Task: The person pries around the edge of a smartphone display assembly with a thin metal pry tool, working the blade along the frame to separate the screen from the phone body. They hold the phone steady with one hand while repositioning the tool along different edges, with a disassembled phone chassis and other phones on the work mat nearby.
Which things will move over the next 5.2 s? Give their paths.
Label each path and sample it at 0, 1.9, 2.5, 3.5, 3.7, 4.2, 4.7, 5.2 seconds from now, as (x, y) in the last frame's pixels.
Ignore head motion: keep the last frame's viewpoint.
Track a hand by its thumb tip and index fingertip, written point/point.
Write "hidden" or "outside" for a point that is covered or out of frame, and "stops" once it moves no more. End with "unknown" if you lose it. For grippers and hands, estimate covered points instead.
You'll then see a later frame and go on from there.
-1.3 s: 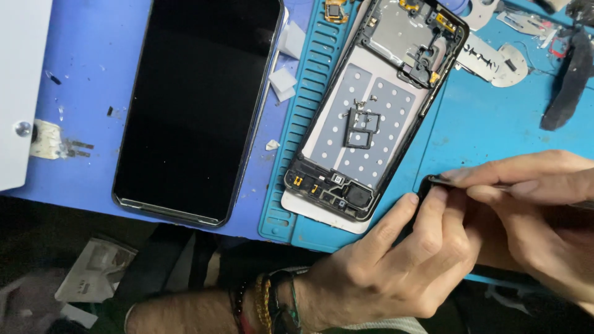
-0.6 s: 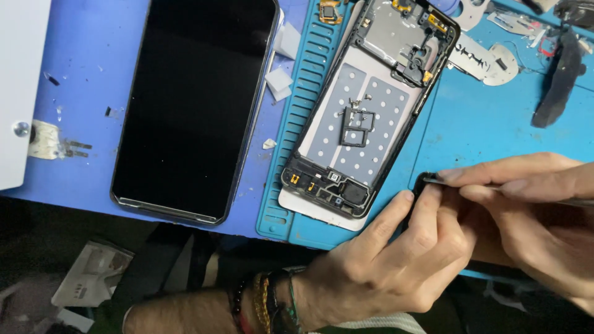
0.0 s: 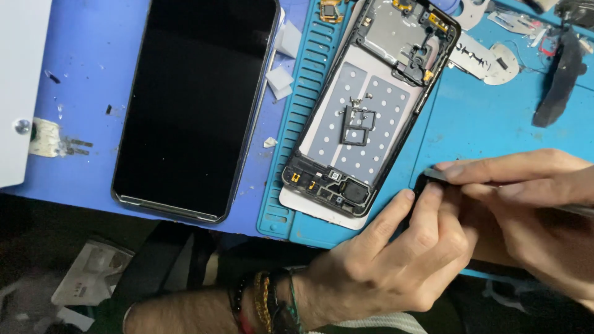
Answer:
black phone display assembly with copper backing: (494, 230) (568, 239) (576, 245) (539, 293) (527, 292) (553, 270) (536, 264) (538, 270)
thin metal pry tool: (510, 191) outside outside outside outside outside outside outside
left hand: (451, 218)/(458, 205) outside outside outside outside/(560, 329) (548, 303)/(580, 297) (545, 295)/(593, 277) (550, 287)/(588, 276)
right hand: (482, 180)/(475, 193) outside outside outside outside outside outside (576, 236)/outside

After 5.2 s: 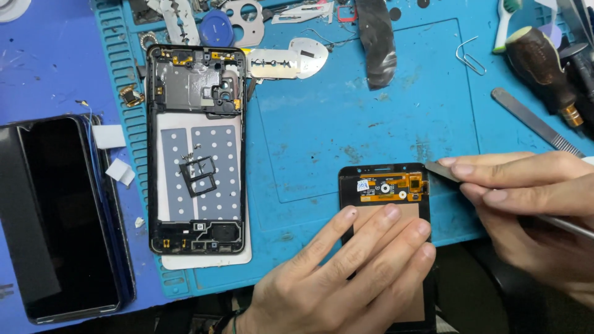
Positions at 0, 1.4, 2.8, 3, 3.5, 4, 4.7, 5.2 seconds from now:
black phone display assembly with copper backing: (388, 250) (381, 251) (374, 250) (375, 251) (377, 251) (372, 253) stops
thin metal pry tool: (520, 206) (501, 166) (491, 170) (490, 174) (485, 179) (479, 176) (465, 178) (463, 173)
left hand: (408, 262)/(427, 244) (399, 255)/(412, 229) (393, 255)/(408, 228) (395, 256)/(411, 229) (394, 257)/(412, 228) (390, 259)/(407, 230) (392, 262)/(406, 234) (388, 263)/(403, 235)
right hand: (467, 184)/(487, 202) (453, 160)/(466, 159) (447, 165)/(465, 164) (447, 169)/(472, 164) (440, 174)/(479, 162) (437, 176)/(475, 160) (430, 172)/(440, 169) (428, 172)/(450, 160)

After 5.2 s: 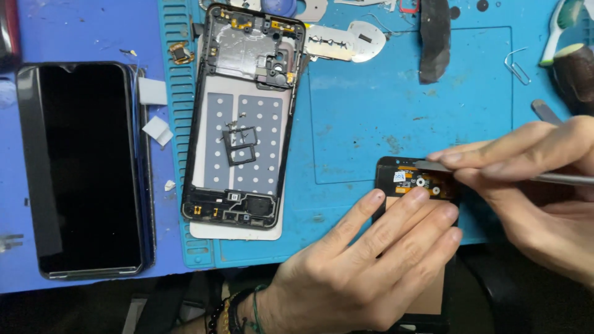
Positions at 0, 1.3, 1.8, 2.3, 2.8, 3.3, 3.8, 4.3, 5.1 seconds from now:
thin metal pry tool: (510, 174) (511, 172) (516, 170) (518, 170) (506, 167) (509, 168) (512, 165) (505, 168) (496, 174)
left hand: (432, 256)/(452, 228) (430, 257)/(450, 229) (428, 255)/(449, 227) (430, 259)/(449, 232) (425, 256)/(446, 227) (425, 257)/(444, 230) (425, 256)/(443, 229) (425, 255)/(442, 231) (421, 252)/(440, 227)
right hand: (471, 171)/(500, 160) (469, 170)/(479, 163) (472, 168)/(474, 154) (477, 166)/(468, 170) (462, 163)/(474, 167) (462, 166)/(475, 172) (462, 160)/(463, 170) (458, 163)/(485, 158) (453, 169)/(482, 158)

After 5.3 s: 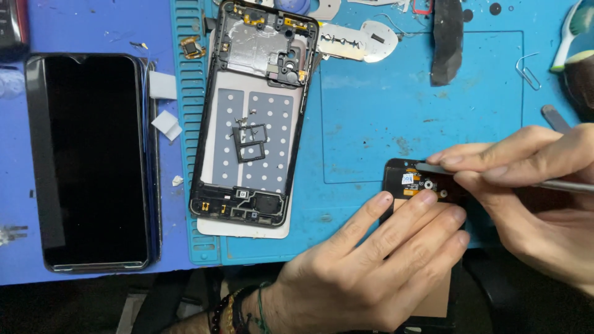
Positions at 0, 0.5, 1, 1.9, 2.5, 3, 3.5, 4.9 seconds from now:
black phone display assembly with copper backing: (420, 246) (422, 248) (418, 252) (416, 248) (421, 250) (432, 254) (360, 255) (501, 203)
thin metal pry tool: (513, 179) (510, 171) (500, 179) (513, 175) (513, 175) (565, 159) outside outside
left hand: (439, 254)/(461, 229) (440, 256)/(462, 232) (438, 259)/(460, 232) (437, 256)/(459, 232) (438, 254)/(458, 230) (455, 255)/(477, 237) (344, 296)/(396, 296) (497, 252)/(535, 170)
right hand: (473, 172)/(500, 166) (464, 161)/(475, 168) (462, 168)/(473, 163) (461, 170)/(469, 167) (460, 166)/(479, 167) (576, 148)/(546, 141) outside/(582, 144) outside

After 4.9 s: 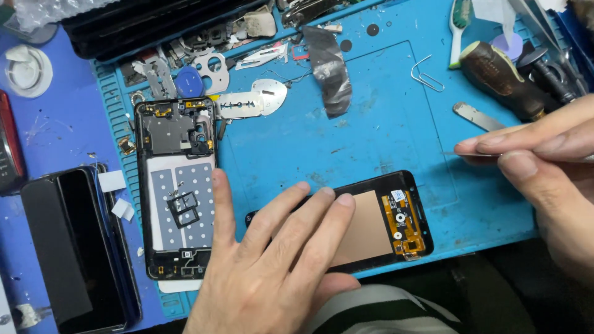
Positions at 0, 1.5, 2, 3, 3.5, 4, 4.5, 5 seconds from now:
black phone display assembly with copper backing: (340, 227) (323, 225) (311, 235) (318, 277) (312, 297) (318, 286) (300, 226) (302, 232)
thin metal pry tool: (538, 157) (490, 153) (494, 152) hidden hidden (485, 135) (507, 150) (509, 146)
left hand: (356, 269)/(348, 196) (374, 233)/(371, 218) (361, 277)/(265, 201) (299, 308)/outside outside (291, 312)/(278, 332) (337, 246)/(289, 181) (342, 267)/(311, 200)
right hand: (513, 146)/(495, 141) (487, 156)/(479, 142) (487, 149)/(470, 139) unknown

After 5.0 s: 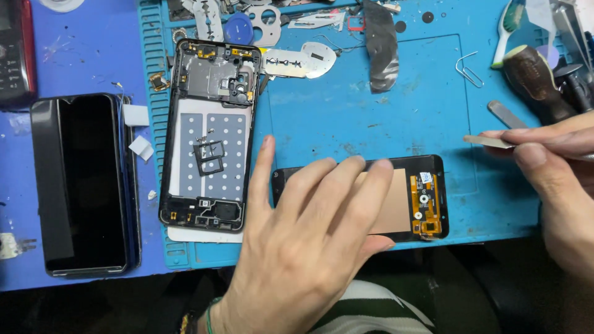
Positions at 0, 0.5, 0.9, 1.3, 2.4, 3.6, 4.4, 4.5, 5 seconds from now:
thin metal pry tool: (548, 152) (533, 161) (524, 165) (526, 158) (519, 167) (532, 161) (526, 163) (517, 168) (537, 162)
left hand: (392, 241)/(383, 170) (392, 217)/(404, 205) (384, 210)/(390, 205) (379, 204)/(383, 201) (380, 200)/(381, 199) (379, 205)/(384, 203) stops
right hand: (529, 145)/(533, 138) (499, 157)/(492, 159) (489, 155)/(491, 163) (488, 154)/(476, 158) (474, 166)/(466, 168) (481, 164)/(470, 168) (481, 158)/(497, 152) (473, 162)/(497, 152) (486, 165)/(487, 165)

